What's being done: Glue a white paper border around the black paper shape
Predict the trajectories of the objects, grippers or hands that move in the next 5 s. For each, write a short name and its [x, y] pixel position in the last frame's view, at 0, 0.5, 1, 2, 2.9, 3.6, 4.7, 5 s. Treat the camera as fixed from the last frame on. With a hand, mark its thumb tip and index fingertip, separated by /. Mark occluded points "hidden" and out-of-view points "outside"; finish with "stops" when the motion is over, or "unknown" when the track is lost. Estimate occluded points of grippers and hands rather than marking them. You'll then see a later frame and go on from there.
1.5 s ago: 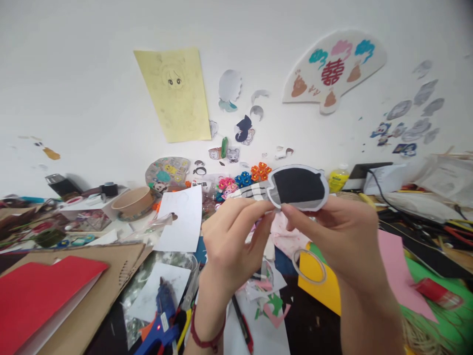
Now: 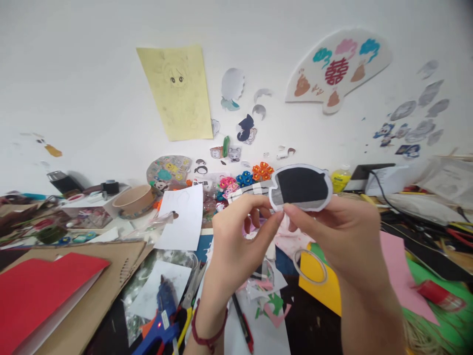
black paper shape with white border: [300, 188] [297, 188] [292, 193] [287, 194] [279, 196] [247, 243] [253, 251] [252, 251]
left hand: [278, 214]/[274, 214] [274, 210]/[272, 211] [267, 205]/[266, 209] [267, 211]/[264, 217] [263, 209]/[260, 214] [238, 253]/[237, 258] [246, 265]/[244, 268] [247, 265]/[244, 268]
right hand: [287, 207]/[292, 222] [285, 208]/[293, 225] [282, 213]/[286, 225] [280, 214]/[281, 223] [273, 214]/[279, 224] [241, 261]/[251, 265] [250, 265]/[252, 273] [250, 265]/[251, 271]

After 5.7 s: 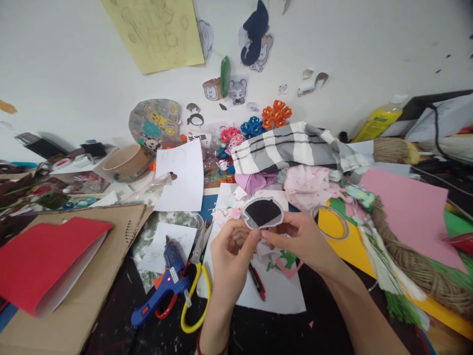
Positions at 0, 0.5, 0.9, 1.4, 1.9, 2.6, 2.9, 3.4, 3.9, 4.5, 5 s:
black paper shape with white border: [263, 212] [263, 212] [259, 228] [250, 222] [237, 216] [236, 217] [237, 216] [237, 216] [237, 216] [238, 216] [241, 214]
left hand: [258, 230]/[255, 232] [259, 229]/[255, 232] [265, 239]/[261, 235] [260, 234]/[258, 230] [250, 226]/[248, 227] stops
right hand: [260, 233]/[261, 233] [261, 233]/[263, 236] [267, 245]/[269, 250] [263, 243]/[264, 245] [259, 237]/[256, 232] [257, 234]/[254, 234] [258, 234]/[253, 234] [259, 235]/[253, 235] [256, 237]/[255, 233] [252, 237]/[254, 243] [256, 237]/[257, 244]

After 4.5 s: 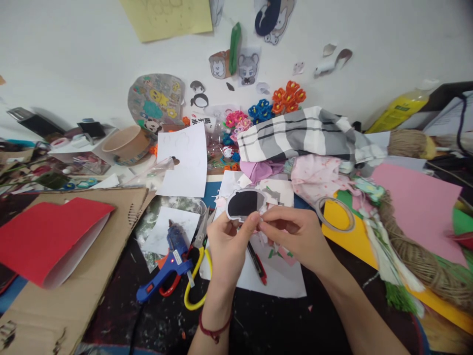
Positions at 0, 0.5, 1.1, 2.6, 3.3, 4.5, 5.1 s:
black paper shape with white border: [245, 203] [248, 201] [250, 203] [245, 215] [247, 214] [243, 212] [242, 214]
left hand: [257, 215]/[256, 217] [254, 212]/[257, 217] [261, 220]/[260, 212] [263, 217]/[256, 226] [264, 222]/[261, 215] [260, 227]/[254, 228] [260, 226]/[255, 223]
right hand: [259, 224]/[260, 230] [263, 225]/[264, 232] [265, 225]/[265, 232] [266, 235]/[270, 246] [267, 228]/[268, 240] [258, 229]/[261, 228] [256, 230]/[259, 232]

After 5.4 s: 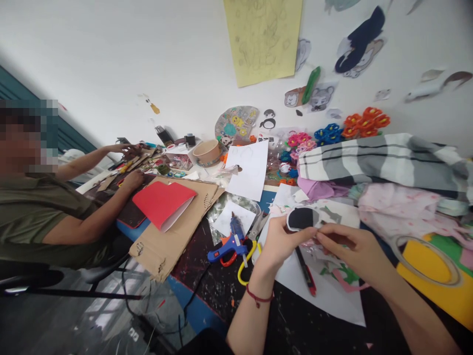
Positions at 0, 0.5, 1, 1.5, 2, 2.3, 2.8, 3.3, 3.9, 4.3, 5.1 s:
left hand: [322, 230]/[314, 229] [319, 228]/[312, 230] [316, 223]/[311, 229] [316, 222]/[311, 228] [317, 226]/[313, 224] [316, 225]/[313, 224] [317, 226]/[313, 224] [315, 222]/[310, 227] [317, 224]/[313, 224] [317, 223]/[314, 225] [320, 230]/[316, 227]

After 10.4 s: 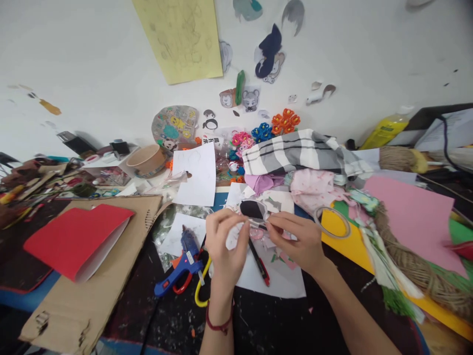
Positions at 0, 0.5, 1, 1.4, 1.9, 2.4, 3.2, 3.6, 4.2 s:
black paper shape with white border: [253, 209] [252, 211] [253, 212] [252, 211] [253, 209] [253, 210] [256, 205] [268, 190] [197, 214]
left hand: [246, 223]/[244, 215] [252, 227]/[262, 223] [252, 227]/[264, 223] [252, 228]/[264, 224] [252, 227]/[264, 222] [251, 229]/[265, 224] [247, 234]/[262, 232] [175, 286]/[173, 274] [177, 275]/[176, 259]
right hand: [270, 226]/[266, 230] [270, 226]/[265, 227] [270, 225]/[265, 226] [270, 226]/[265, 225] [271, 226]/[264, 223] [271, 225]/[263, 223] [271, 222]/[266, 222] [273, 213]/[268, 215] [200, 225]/[204, 217]

